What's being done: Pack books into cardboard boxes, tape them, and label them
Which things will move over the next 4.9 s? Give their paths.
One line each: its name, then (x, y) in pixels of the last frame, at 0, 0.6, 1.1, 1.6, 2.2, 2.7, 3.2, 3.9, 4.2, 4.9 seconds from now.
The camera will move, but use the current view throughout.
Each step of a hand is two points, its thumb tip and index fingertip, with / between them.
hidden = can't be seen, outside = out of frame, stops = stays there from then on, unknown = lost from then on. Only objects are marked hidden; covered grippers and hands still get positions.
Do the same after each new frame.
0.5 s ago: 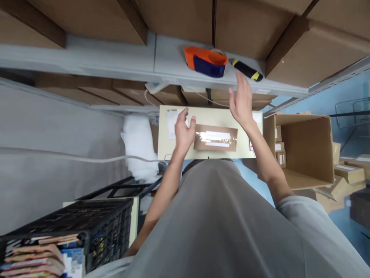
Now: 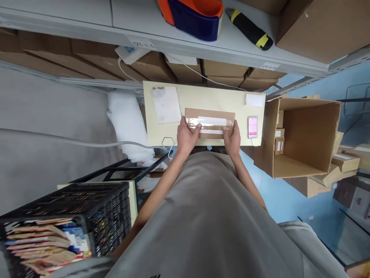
small cardboard box with white labels: (210, 124) (210, 117) (209, 110) (211, 113) (210, 113) (208, 121) (208, 117) (202, 117) (200, 116) (214, 121)
book wrapped in white foam: (166, 104) (166, 104) (166, 104) (166, 104) (166, 104) (166, 104) (166, 104) (166, 104) (167, 104) (147, 96)
left hand: (200, 124)/(185, 114) (186, 118)/(188, 115) (187, 132)/(192, 129) (190, 114)/(192, 112) (188, 115)/(187, 111) (186, 116)/(181, 113) (181, 116)/(181, 116) (168, 111)/(156, 108) (166, 101)/(156, 108) (126, 102)/(130, 99)
right hand: (224, 126)/(234, 119) (231, 124)/(235, 116) (233, 133)/(227, 130) (232, 116)/(230, 113) (234, 123)/(231, 125) (235, 118)/(231, 123) (234, 120)/(235, 122) (212, 119)/(214, 119) (203, 127)/(206, 129) (192, 95)/(182, 102)

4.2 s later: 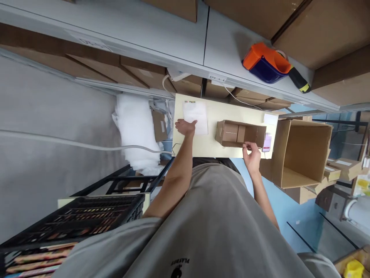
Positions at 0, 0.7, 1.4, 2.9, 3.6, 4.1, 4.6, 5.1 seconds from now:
small cardboard box with white labels: (240, 134) (254, 140) (254, 140) (247, 135) (248, 137) (243, 135) (244, 134) (274, 152)
book wrapped in white foam: (195, 117) (208, 117) (269, 125) (242, 136) hidden hidden hidden hidden
left hand: (197, 115)/(184, 119) (198, 123)/(190, 118) (272, 139)/(265, 114) (230, 141)/(230, 126) (230, 136)/(226, 123) (223, 132)/(223, 130) (221, 129)/(222, 128) (244, 96)/(247, 88)
right hand: (244, 145)/(243, 145) (253, 123)/(232, 123) (279, 137)/(269, 130) (258, 136)/(253, 130) (258, 130)/(252, 130) (253, 136)/(249, 133) (253, 136)/(249, 133) (269, 92)/(271, 77)

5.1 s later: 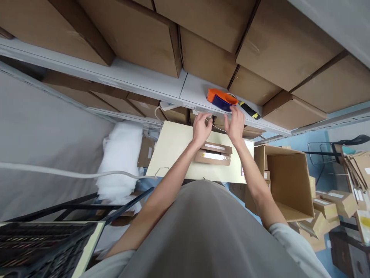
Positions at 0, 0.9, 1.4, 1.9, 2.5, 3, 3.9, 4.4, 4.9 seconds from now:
small cardboard box with white labels: (214, 154) (214, 154) (214, 154) (214, 154) (214, 154) (214, 154) (227, 145) (236, 149) (234, 151)
orange and blue tape dispenser: (222, 100) (203, 139) (204, 151) (205, 154) (215, 151) (214, 151) (249, 156) (246, 158) (236, 158)
left hand: (209, 120)/(212, 116) (200, 153)/(199, 153) (190, 145)/(190, 137) (195, 145)/(194, 147) (184, 151)/(184, 153) (191, 149)/(191, 151) (213, 166)/(207, 144) stops
right hand: (226, 117)/(228, 108) (198, 148)/(198, 147) (201, 162)/(202, 155) (208, 164)/(211, 160) (215, 156)/(226, 158) (214, 156)/(224, 159) (246, 159)/(252, 159) (243, 163)/(248, 163) (235, 162)/(236, 162)

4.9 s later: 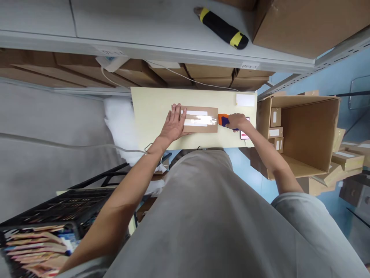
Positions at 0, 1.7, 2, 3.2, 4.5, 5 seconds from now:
small cardboard box with white labels: (198, 120) (198, 118) (198, 119) (191, 116) (173, 116) (173, 116)
orange and blue tape dispenser: (228, 121) (139, 1) (139, 1) (139, 1) (109, 5) (189, 148)
left hand: (197, 135)/(186, 108) (184, 121)/(177, 115) (196, 120)/(180, 113) (167, 129)/(168, 125) (130, 126)/(132, 118) (193, 159)/(192, 158)
right hand: (228, 127)/(229, 126) (210, 119)/(221, 111) (207, 119)/(220, 114) (211, 130)/(211, 128) (140, 39)/(149, 20) (190, 159)/(193, 148)

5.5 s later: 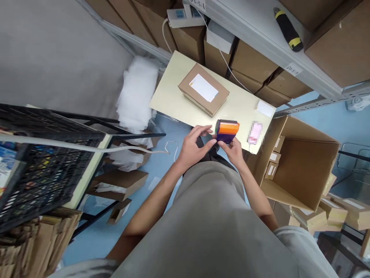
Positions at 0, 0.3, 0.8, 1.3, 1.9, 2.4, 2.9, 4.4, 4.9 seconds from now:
small cardboard box with white labels: (203, 90) (203, 90) (203, 90) (203, 90) (203, 90) (203, 90) (213, 88) (212, 104) (204, 99)
orange and blue tape dispenser: (227, 130) (226, 135) (230, 134) (232, 137) (229, 129) (229, 129) (215, 130) (223, 123) (199, 119)
left hand: (215, 140)/(214, 129) (222, 127)/(222, 122) (223, 127)/(221, 129) (195, 118)/(196, 122) (199, 108)/(200, 110) (198, 109)/(192, 108) (202, 105)/(199, 96) (196, 102)/(197, 93) (227, 110)/(218, 94)
right hand: (218, 141)/(218, 135) (223, 145)/(225, 141) (228, 144)/(231, 141) (231, 143)/(237, 145) (228, 135)/(231, 135) (228, 135)/(232, 135) (214, 136)/(218, 135) (227, 130)/(223, 125) (207, 130)/(204, 130)

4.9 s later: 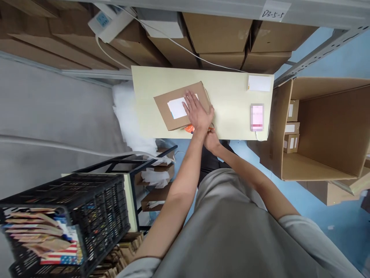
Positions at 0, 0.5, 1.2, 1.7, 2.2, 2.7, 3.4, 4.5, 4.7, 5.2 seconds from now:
small cardboard box with white labels: (183, 107) (183, 107) (184, 106) (175, 106) (171, 95) (168, 94) (100, 77) (173, 96) stops
orange and blue tape dispenser: (191, 128) (215, 129) (233, 120) (238, 116) (223, 110) (220, 106) outside hidden hidden hidden
left hand: (215, 106)/(197, 91) (214, 108)/(198, 90) (207, 122)/(199, 100) (187, 130)/(191, 109) (172, 127)/(188, 108) (176, 122)/(191, 111) outside (190, 116)/(190, 103) stops
right hand: (205, 135)/(202, 135) (217, 136)/(215, 133) (237, 125)/(236, 122) (242, 121)/(242, 117) (227, 116)/(228, 111) (216, 111)/(222, 109) outside (194, 115)/(192, 114) (194, 114)/(193, 113) (195, 111)/(192, 111)

